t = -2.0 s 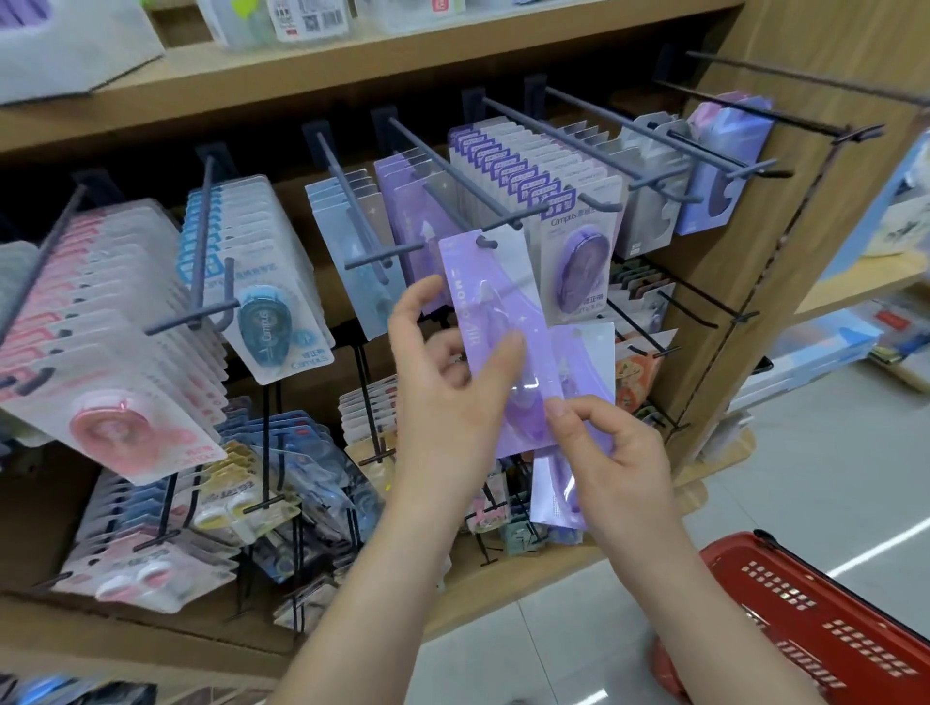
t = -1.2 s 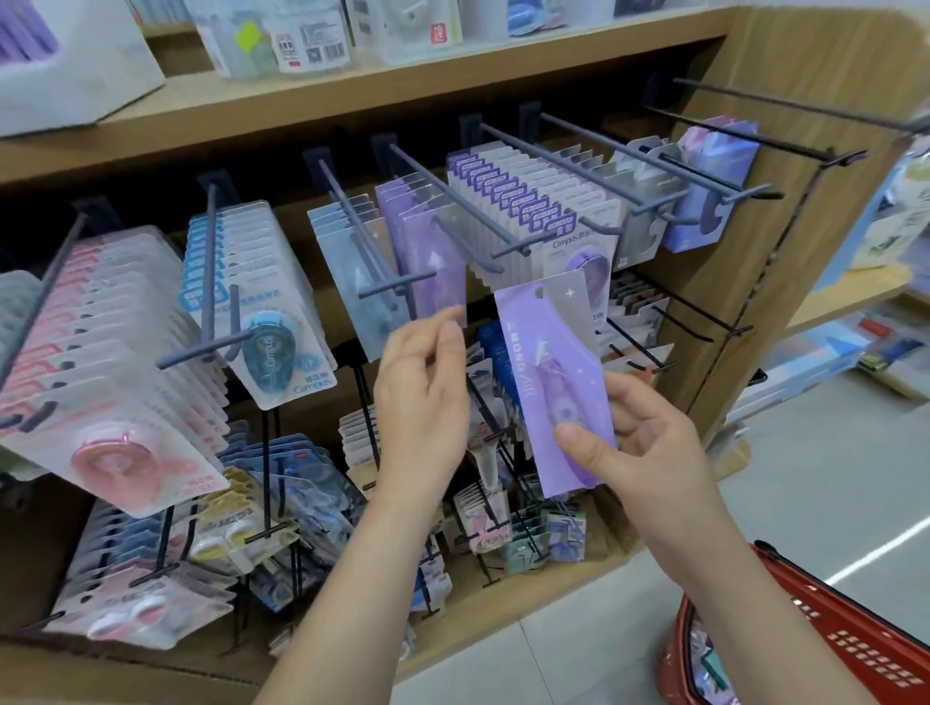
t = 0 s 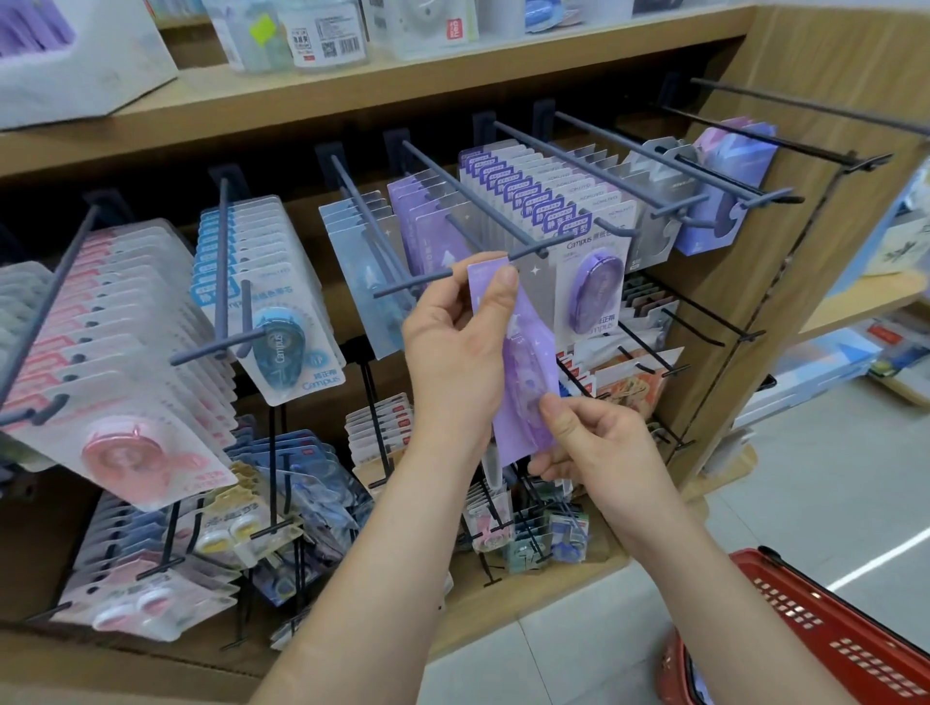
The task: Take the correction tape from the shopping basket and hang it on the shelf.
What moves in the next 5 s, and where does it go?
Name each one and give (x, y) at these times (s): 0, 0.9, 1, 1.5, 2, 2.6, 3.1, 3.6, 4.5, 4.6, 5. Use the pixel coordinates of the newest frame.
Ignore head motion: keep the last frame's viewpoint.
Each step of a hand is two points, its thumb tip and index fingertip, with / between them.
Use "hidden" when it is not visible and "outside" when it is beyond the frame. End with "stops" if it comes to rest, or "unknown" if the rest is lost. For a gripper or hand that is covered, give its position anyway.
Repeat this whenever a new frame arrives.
purple correction tape pack: (520, 363) (445, 285) (451, 297) stops
pink correction tape pack: hidden hidden hidden hidden (789, 695) (789, 695) (798, 704) outside (866, 683) (886, 677) outside
grey correction tape box: hidden hidden hidden (689, 647) (689, 647) (689, 647) (689, 647) (693, 637) (833, 675) (848, 657) outside
teal correction tape box: hidden (730, 659) (730, 659) (730, 659) (730, 659) (744, 691) (770, 699) outside outside outside outside
left hand: (504, 276)/(508, 264) (460, 348)/(442, 308) (496, 375)/(497, 350) (872, 600)/(903, 602) (817, 693)/(807, 679) outside/(739, 704) outside/(765, 703) (712, 666)/(697, 629) (846, 680)/(826, 661) (856, 669)/(842, 648) outside
right hand: (546, 401)/(527, 414) (627, 441)/(609, 434) (674, 449)/(659, 444) outside outside outside (789, 704)/outside outside (841, 687)/(843, 678) (870, 673)/(864, 669) outside

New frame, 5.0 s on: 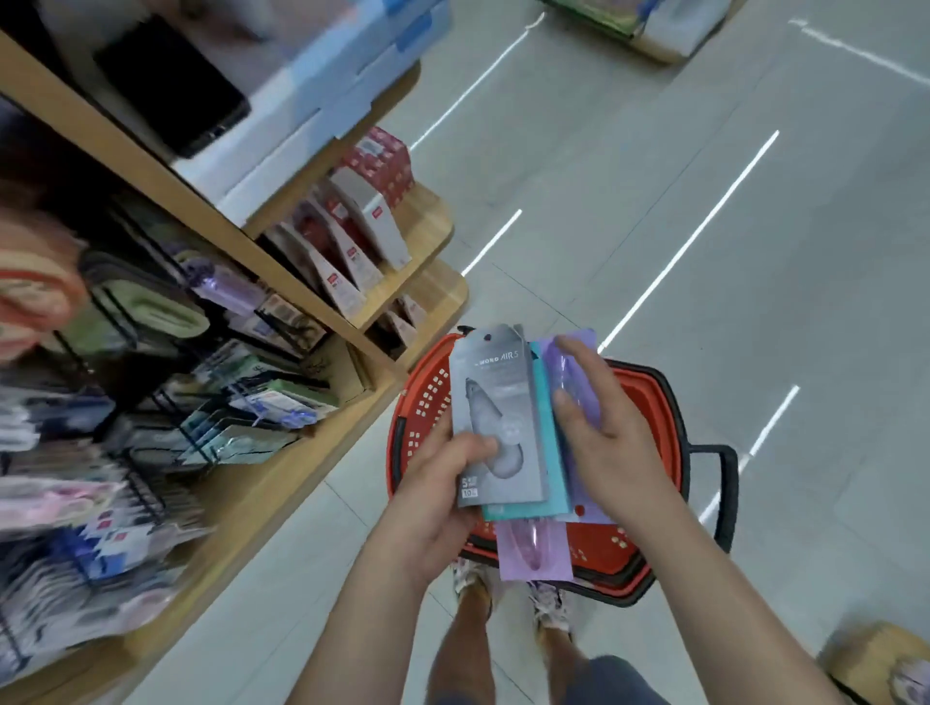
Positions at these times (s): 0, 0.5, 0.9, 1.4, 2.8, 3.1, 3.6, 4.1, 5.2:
purple correction tape pack: (575, 407) (381, 609) outside hidden (404, 537) (263, 617) outside hidden hidden
pink correction tape pack: (532, 538) hidden hidden hidden (357, 579) (222, 650) hidden hidden hidden
grey correction tape box: (496, 417) outside hidden outside (385, 512) (289, 548) outside hidden hidden
teal correction tape box: (543, 458) (166, 673) hidden hidden (399, 546) (306, 595) outside hidden hidden
left hand: (507, 456)/(505, 407) outside/(33, 517) unknown
right hand: (552, 388)/(557, 333) (319, 523)/(149, 505) unknown

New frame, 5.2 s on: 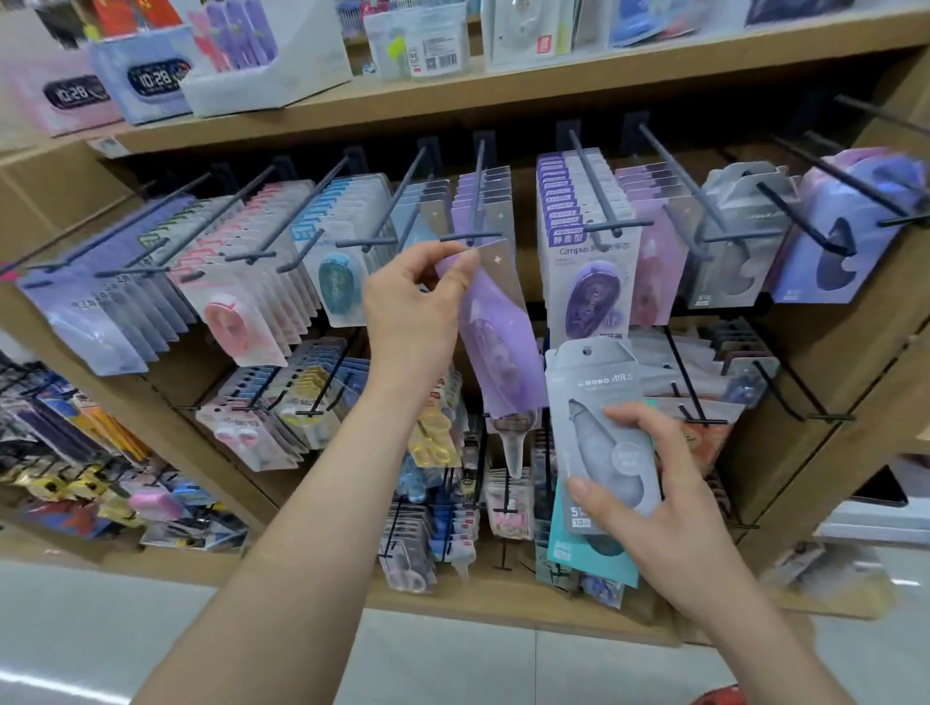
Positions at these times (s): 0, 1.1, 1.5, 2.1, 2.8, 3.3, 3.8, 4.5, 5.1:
purple correction tape pack: (498, 337) (481, 289) (488, 275) stops
pink correction tape pack: hidden hidden hidden (575, 417) (605, 389) (692, 348) (677, 325) (659, 261) (659, 261)
grey correction tape box: (602, 433) (540, 365) (510, 374) (448, 416) (527, 437) (611, 434) (604, 426) (586, 407) (463, 421)
teal correction tape box: (593, 545) (526, 463) (519, 477) (487, 475) (534, 556) (614, 542) (617, 516) (637, 453) (563, 434)
left hand: (470, 251)/(471, 252) (475, 282)/(460, 293) (533, 391)/(514, 355) (468, 414)/(402, 346) (567, 469)/(579, 454) (647, 432)/(659, 435) (632, 407)/(640, 415) (605, 401)/(533, 325) (463, 389)/(489, 374)
right hand: (562, 481)/(602, 422) (518, 407)/(539, 342) (496, 437)/(546, 315) (582, 394)/(586, 352) (629, 339)/(623, 353) (725, 289)/(727, 319) (656, 358)/(640, 362) (652, 370)/(618, 364) (580, 419)/(561, 390)

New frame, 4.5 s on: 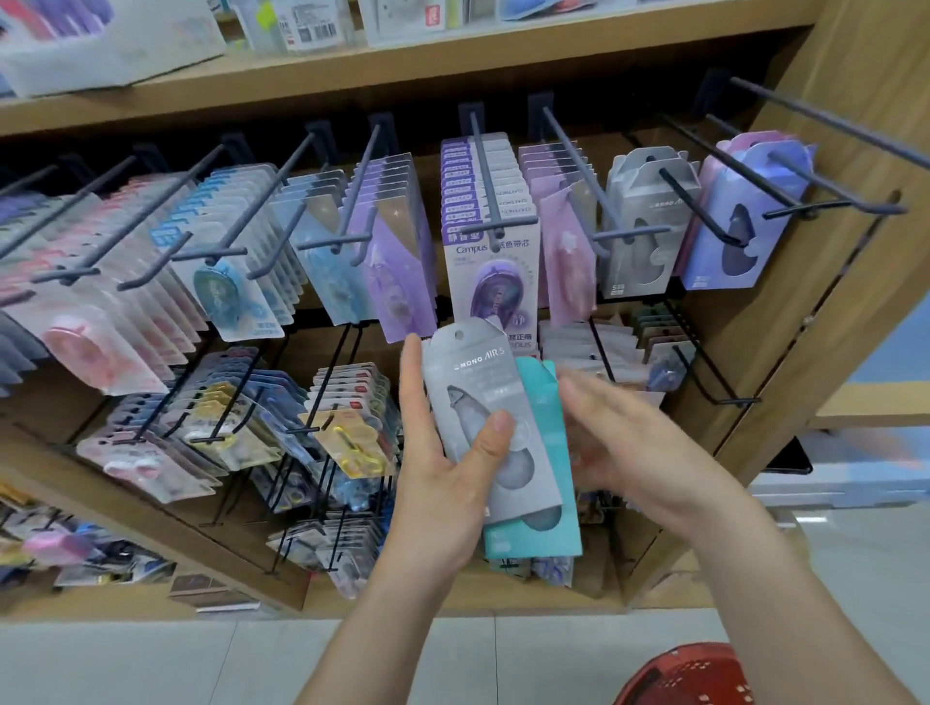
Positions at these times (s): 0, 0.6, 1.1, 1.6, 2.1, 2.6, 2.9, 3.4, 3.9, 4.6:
grey correction tape box: (490, 423) (358, 449) (186, 427) (126, 437) (509, 438) (713, 336) (715, 336) (671, 273) (644, 226) (644, 226)
teal correction tape box: (541, 472) (464, 457) (266, 501) (153, 476) (534, 553) (728, 464) (727, 455) (722, 388) (746, 387) (468, 399)
left hand: (506, 418)/(426, 337) (353, 415)/(381, 396) (196, 425)/(215, 438) (61, 428)/(23, 353) (478, 353)/(487, 369) (731, 237)/(737, 244) (745, 232)/(747, 221) (667, 310)/(683, 263) (642, 288)/(657, 273) (433, 327)/(442, 330)
right hand: (556, 378)/(529, 369) (479, 441)/(462, 407) (252, 520)/(264, 388) (90, 513)/(129, 474) (492, 512)/(494, 487) (742, 396)/(702, 405) (741, 390)/(700, 401) (717, 379)/(723, 337) (780, 402)/(767, 364) (508, 423)/(484, 412)

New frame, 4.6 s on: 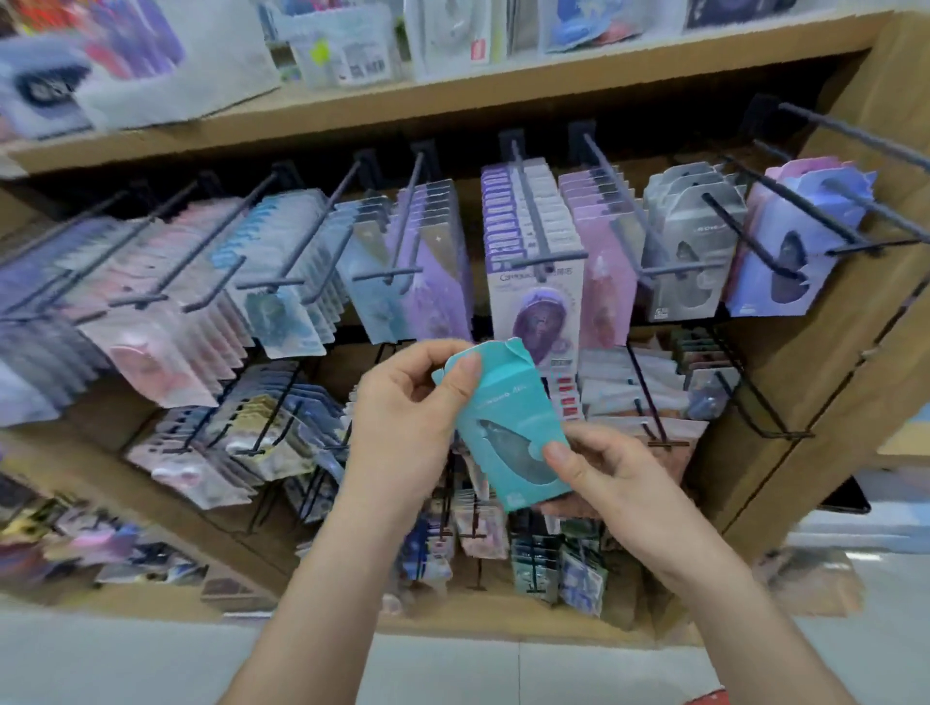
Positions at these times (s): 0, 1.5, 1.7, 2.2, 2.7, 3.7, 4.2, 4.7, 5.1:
teal correction tape box: (509, 426) (698, 404) (857, 403) (897, 352) (823, 296) hidden hidden hidden hidden
left hand: (477, 354)/(486, 358) (692, 327)/(731, 327) (804, 308)/(840, 292) outside (813, 323)/(809, 318) outside outside outside outside
right hand: (549, 452)/(523, 438) (754, 347)/(654, 375) outside/(840, 382) outside/(888, 346) (888, 355)/(875, 343) outside outside outside outside

